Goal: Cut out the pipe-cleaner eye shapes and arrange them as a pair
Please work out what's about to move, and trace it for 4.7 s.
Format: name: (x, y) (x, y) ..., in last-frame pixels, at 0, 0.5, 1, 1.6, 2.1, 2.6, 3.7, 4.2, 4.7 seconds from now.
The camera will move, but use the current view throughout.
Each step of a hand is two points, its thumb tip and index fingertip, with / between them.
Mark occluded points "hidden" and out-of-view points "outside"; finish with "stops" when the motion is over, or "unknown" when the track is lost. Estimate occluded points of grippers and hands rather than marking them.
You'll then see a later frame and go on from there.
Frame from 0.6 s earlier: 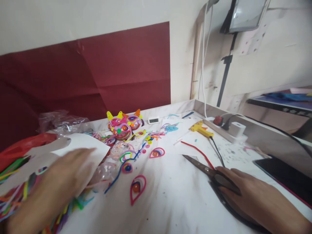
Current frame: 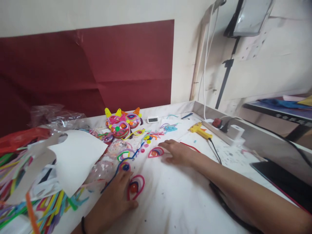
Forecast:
pink pipe-cleaner eye with orange pupil: (156, 153) (157, 156) (168, 172) (170, 181) (169, 180) (168, 183) (164, 186) (165, 184) (163, 174)
pink pipe-cleaner eye with orange pupil: (136, 187) (141, 186) (144, 187) (147, 190) (148, 188) (148, 187) (147, 186) (147, 185) (143, 184)
left hand: (132, 201)/(131, 173) (133, 195)/(138, 172) (144, 189)/(143, 166) (147, 216)/(149, 174) (153, 204)/(153, 167) (144, 193)/(150, 169) (146, 196)/(146, 166) (144, 192)/(146, 166) (131, 185)/(140, 164)
right hand: (165, 160)/(158, 147) (159, 159)/(153, 149) (173, 179)/(166, 156) (174, 192)/(168, 168) (169, 191)/(169, 167) (172, 195)/(166, 170) (169, 201)/(163, 172) (171, 194)/(165, 171) (172, 183)/(167, 164)

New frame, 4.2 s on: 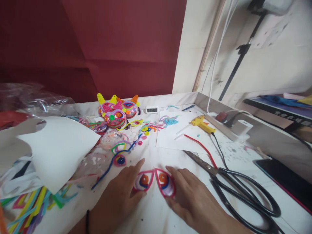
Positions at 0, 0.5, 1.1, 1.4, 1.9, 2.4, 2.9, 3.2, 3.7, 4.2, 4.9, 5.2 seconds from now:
pink pipe-cleaner eye with orange pupil: (165, 182) (162, 170) (159, 169) (157, 168) (157, 170) (158, 169) (159, 169) (159, 169) (158, 169) (161, 169) (162, 172) (164, 173)
pink pipe-cleaner eye with orange pupil: (144, 181) (139, 180) (135, 180) (134, 179) (132, 182) (131, 182) (134, 180) (134, 181) (134, 181) (134, 181) (132, 194) (132, 194)
left hand: (141, 188)/(143, 160) (126, 181)/(137, 158) (132, 183)/(138, 158) (131, 184)/(138, 160) (130, 183)/(138, 160) (138, 194)/(136, 161) (133, 190)/(136, 157) (138, 170)/(138, 160) unknown
right hand: (170, 192)/(166, 168) (172, 179)/(166, 159) (170, 170)/(153, 155) (168, 169)/(150, 157) (168, 171)/(152, 158) (170, 170)/(154, 156) (169, 169)/(155, 155) (169, 169)/(156, 154) (168, 167)/(156, 154) (169, 171)/(156, 152) (170, 164)/(162, 144) (170, 159)/(163, 141)

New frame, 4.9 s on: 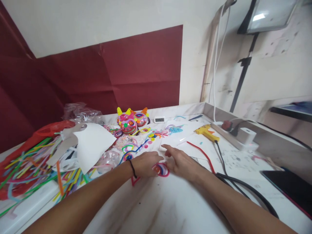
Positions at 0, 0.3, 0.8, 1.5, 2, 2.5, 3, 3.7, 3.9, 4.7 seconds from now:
pink pipe-cleaner eye with orange pupil: (161, 170) (162, 170) (156, 168) (124, 167) (124, 170) (128, 169) (141, 170) (141, 170) (144, 170) (138, 177)
pink pipe-cleaner eye with orange pupil: (135, 180) (135, 180) (135, 180) (136, 174) (138, 173) (145, 174) (161, 169) (161, 168) (161, 167) (164, 168)
left hand: (160, 175)/(162, 167) (159, 176)/(163, 169) (158, 167)/(159, 164) (128, 170)/(131, 159) (127, 174)/(130, 164) (132, 172)/(134, 162) (140, 170)/(143, 161) (140, 176)/(149, 165) (140, 175)/(153, 168) (137, 190)/(146, 169)
right hand: (168, 163)/(162, 146) (169, 159)/(164, 144) (167, 161)/(162, 153) (145, 178)/(132, 166) (141, 176)/(135, 163) (148, 166)/(148, 163) (163, 160)/(162, 159) (167, 172)/(162, 157) (168, 174)/(160, 159) (171, 177)/(161, 158)

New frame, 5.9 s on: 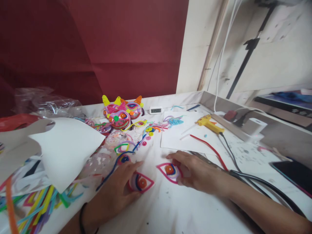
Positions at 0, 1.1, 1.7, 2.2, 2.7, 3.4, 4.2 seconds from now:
pink pipe-cleaner eye with orange pupil: (141, 183) (143, 178) (142, 177) (142, 179) (143, 183) (152, 187) (146, 181)
pink pipe-cleaner eye with orange pupil: (170, 172) (172, 171) (173, 169) (173, 169) (173, 170) (174, 169) (178, 170)
left hand: (139, 192)/(141, 165) (141, 187)/(140, 162) (141, 184)/(138, 161) (139, 185)/(138, 162) (136, 188)/(142, 167) (146, 196)/(149, 169) (144, 187)/(142, 163)
right hand: (181, 179)/(166, 157) (183, 177)/(165, 157) (184, 175)/(166, 155) (185, 173)/(166, 156) (185, 174)/(167, 156) (183, 176)/(166, 149) (192, 176)/(172, 148)

